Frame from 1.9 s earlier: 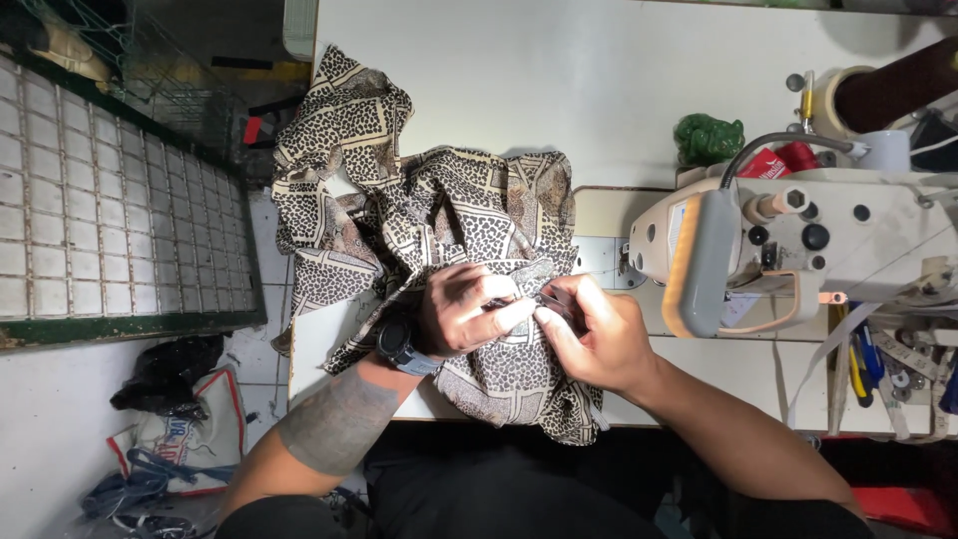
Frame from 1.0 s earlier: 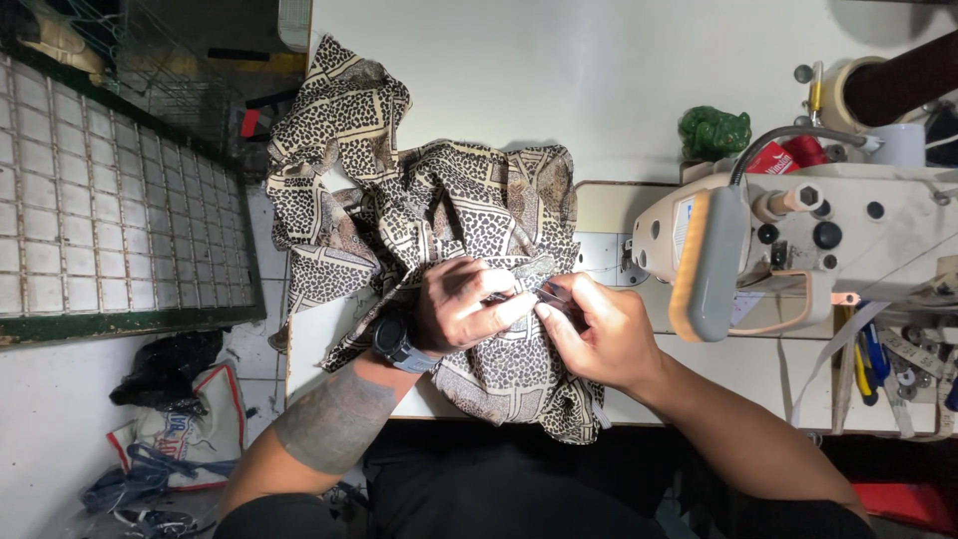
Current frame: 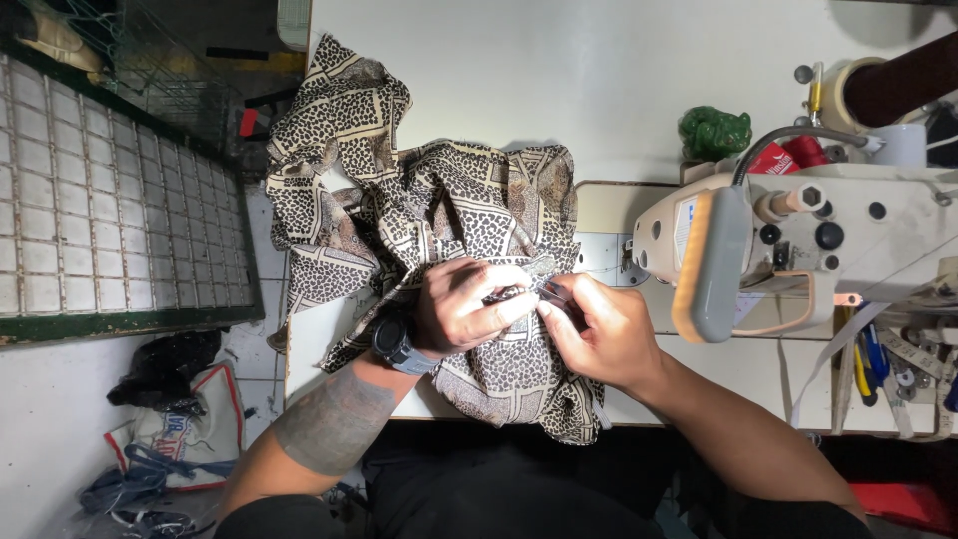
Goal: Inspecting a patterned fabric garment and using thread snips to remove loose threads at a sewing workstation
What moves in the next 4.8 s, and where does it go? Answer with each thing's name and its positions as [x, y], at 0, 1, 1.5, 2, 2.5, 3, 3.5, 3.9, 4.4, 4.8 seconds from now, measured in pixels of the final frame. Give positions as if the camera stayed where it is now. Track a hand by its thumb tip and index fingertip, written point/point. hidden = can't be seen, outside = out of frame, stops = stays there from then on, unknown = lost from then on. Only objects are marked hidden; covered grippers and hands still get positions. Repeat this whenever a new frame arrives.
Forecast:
dark metal thread snips: [557, 295] [555, 295] [553, 296] [555, 295] [555, 295] [556, 294] [557, 292] [569, 298] [575, 296] [578, 280]

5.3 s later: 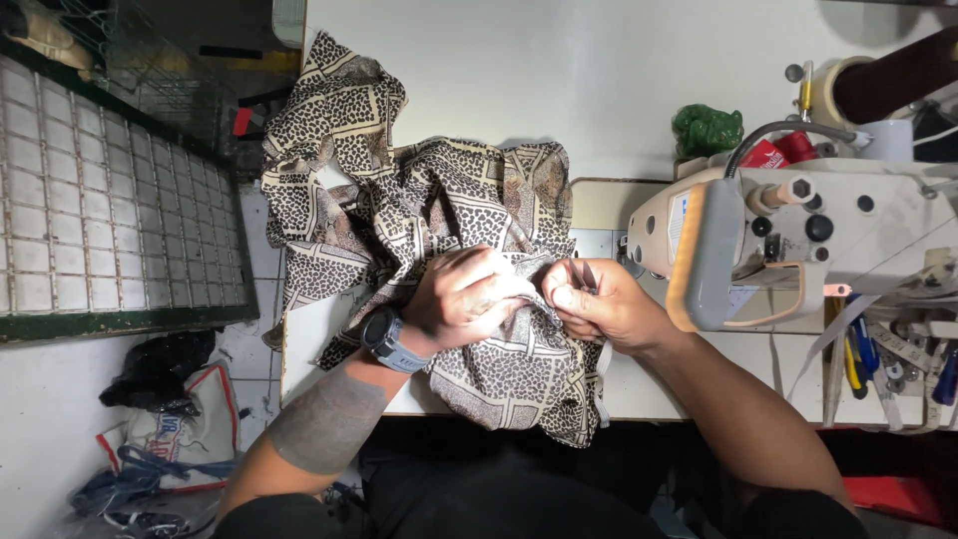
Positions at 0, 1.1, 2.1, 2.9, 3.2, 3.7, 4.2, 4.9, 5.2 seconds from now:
dark metal thread snips: [582, 277] [583, 270] [579, 284] [589, 293] [584, 315] [574, 305] [590, 285] hidden hidden
left hand: [524, 290]/[517, 293] [505, 280]/[503, 296] [525, 310]/[535, 309] [530, 302]/[529, 302] [541, 314]/[537, 310] [526, 312]/[526, 309] [523, 293]/[518, 291] [500, 255]/[513, 262] [525, 292]/[534, 288]
right hand: [553, 289]/[558, 307] [562, 279]/[559, 297] [552, 300]/[554, 321] [556, 315]/[553, 329] [554, 346]/[566, 341] [536, 318]/[552, 334] [559, 288]/[563, 303] [556, 280]/[558, 286] [569, 295]/[565, 312]

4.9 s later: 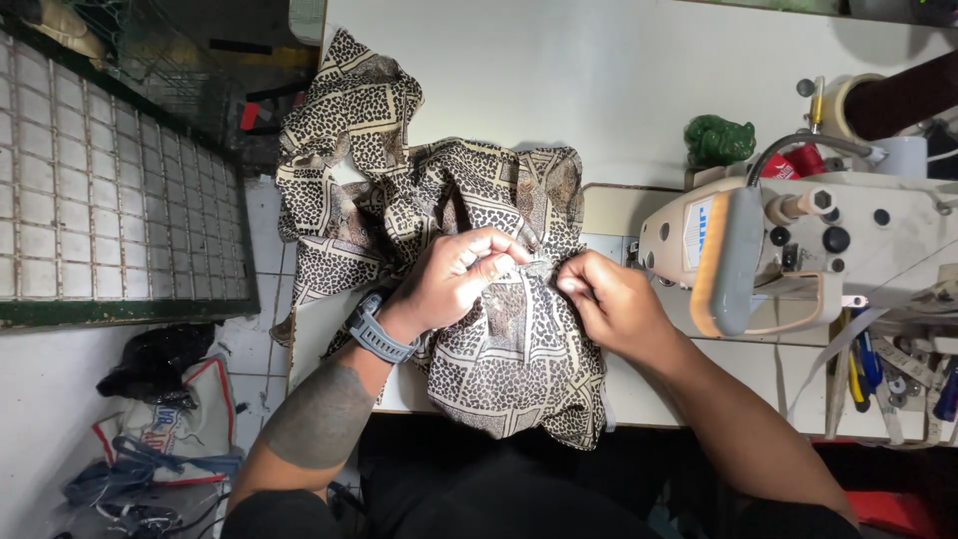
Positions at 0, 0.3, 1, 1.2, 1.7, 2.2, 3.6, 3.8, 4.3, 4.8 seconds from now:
left hand: [513, 253]/[526, 260] [537, 291]/[545, 287] [536, 272]/[534, 274] [530, 271]/[526, 277] [519, 282]/[543, 251] [536, 277]/[549, 248] [537, 275]/[551, 243] [539, 278]/[540, 241] [529, 280]/[536, 254] [525, 261]/[540, 255]
right hand: [566, 281]/[568, 287] [581, 295]/[575, 312] [544, 292]/[553, 265] [554, 287]/[552, 283] [556, 283]/[554, 271] [563, 274]/[560, 265] [566, 278]/[566, 274] [539, 311]/[554, 300] [563, 274]/[571, 268] [543, 288]/[548, 292]

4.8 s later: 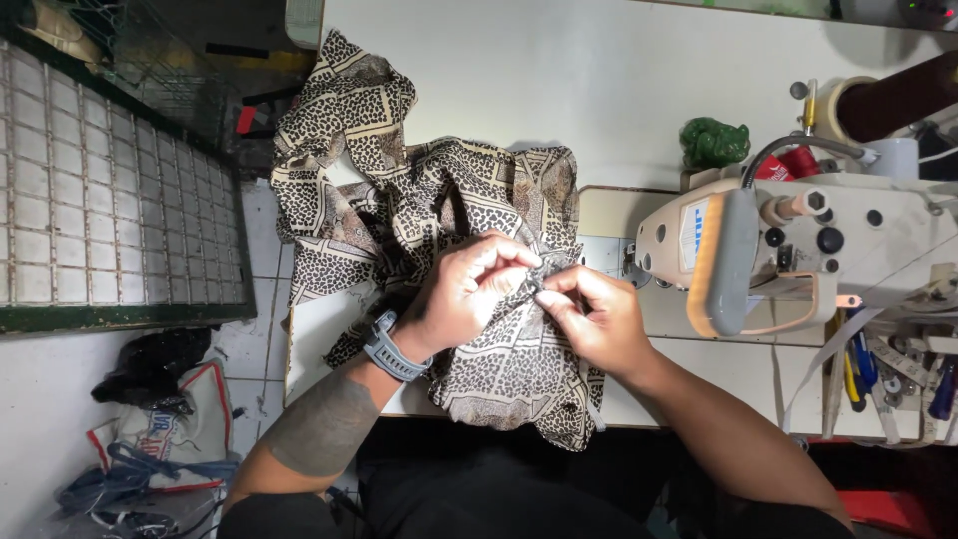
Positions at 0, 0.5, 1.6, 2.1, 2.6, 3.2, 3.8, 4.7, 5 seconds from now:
left hand: [522, 264]/[536, 258] [524, 258]/[529, 264] [525, 291]/[528, 287] [518, 280]/[520, 289] [535, 282]/[542, 273] [533, 272]/[535, 272] [473, 241]/[480, 246] [519, 278]/[521, 258] [519, 272]/[521, 266]
right hand: [540, 291]/[544, 294] [543, 290]/[551, 294] [554, 277]/[552, 279] [562, 271]/[558, 290] [555, 288]/[557, 285] [551, 287]/[550, 289] [547, 293]/[547, 293] [567, 272]/[566, 276] [564, 276]/[564, 279]

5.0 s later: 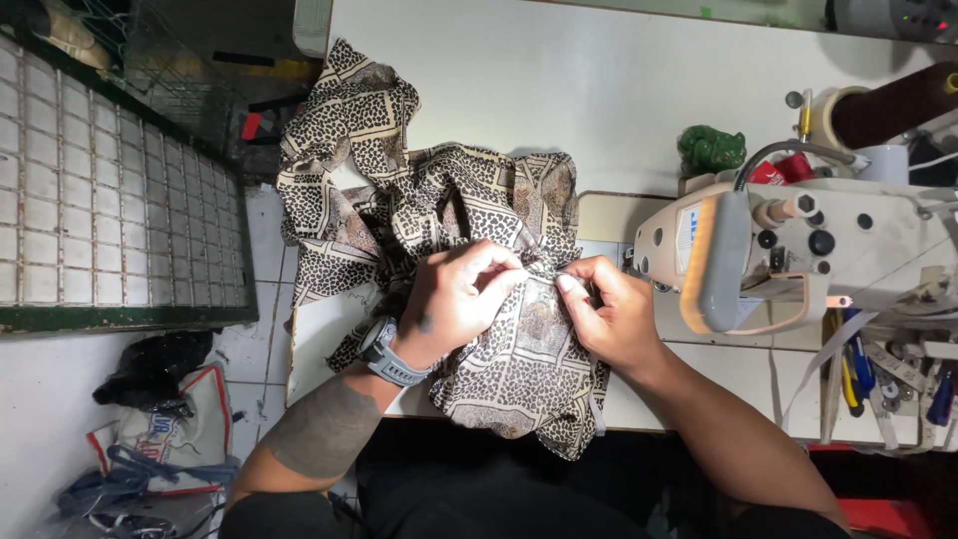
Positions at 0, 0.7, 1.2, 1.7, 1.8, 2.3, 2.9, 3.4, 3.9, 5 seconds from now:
black and cream patterned garment: [449, 244] [449, 245] [459, 265] [458, 259] [457, 255] [454, 248] [450, 242] [449, 242] [448, 240] [455, 237]
dark metal thread snips: hidden hidden hidden hidden hidden hidden [587, 290] [586, 291] [584, 292] [564, 291]
left hand: [518, 274]/[520, 268] [505, 303]/[518, 285] [503, 238]/[500, 237] [538, 269]/[543, 274] [526, 270]/[535, 268] [535, 259]/[538, 269] [532, 270]/[535, 261] [532, 275]/[522, 276] [542, 270]/[546, 267] [526, 288]/[543, 294]
right hand: [563, 278]/[563, 282] [556, 281]/[549, 270] [562, 298]/[562, 292] [566, 292]/[564, 287] [577, 277]/[576, 279] [562, 279]/[559, 281] [560, 275]/[560, 279] [556, 287]/[549, 266] [545, 292]/[554, 256] [564, 300]/[564, 281]

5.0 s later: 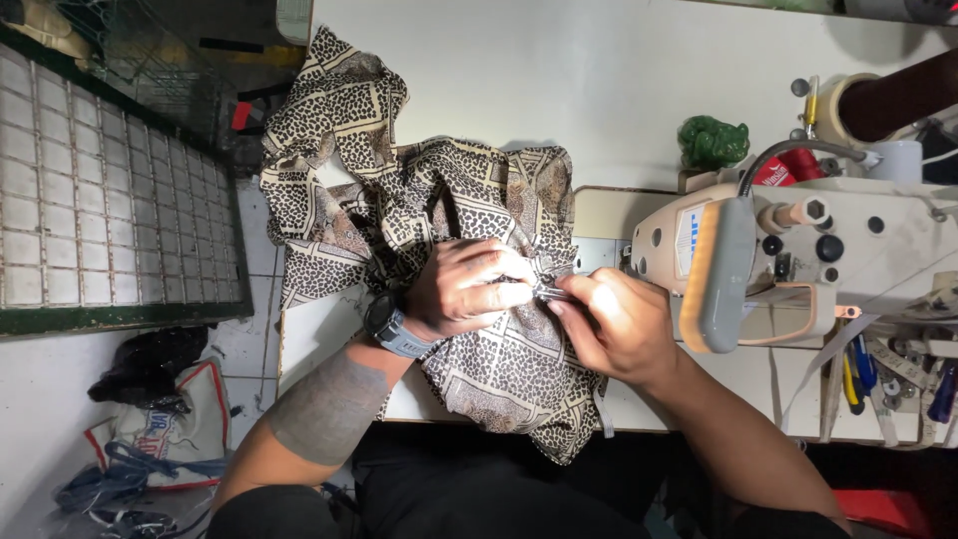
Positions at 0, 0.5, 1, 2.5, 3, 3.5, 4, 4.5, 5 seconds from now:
dark metal thread snips: [557, 293] [553, 294] [554, 297] [547, 300] [549, 297] [553, 299] [569, 306] [589, 299] [584, 301]
left hand: [518, 291]/[535, 297] [521, 292]/[533, 296] [522, 295]/[534, 297] [522, 304]/[530, 301] [528, 288]/[522, 291] [531, 292]/[523, 292] [538, 280]/[537, 284] [510, 274]/[510, 282] [503, 264]/[516, 262]

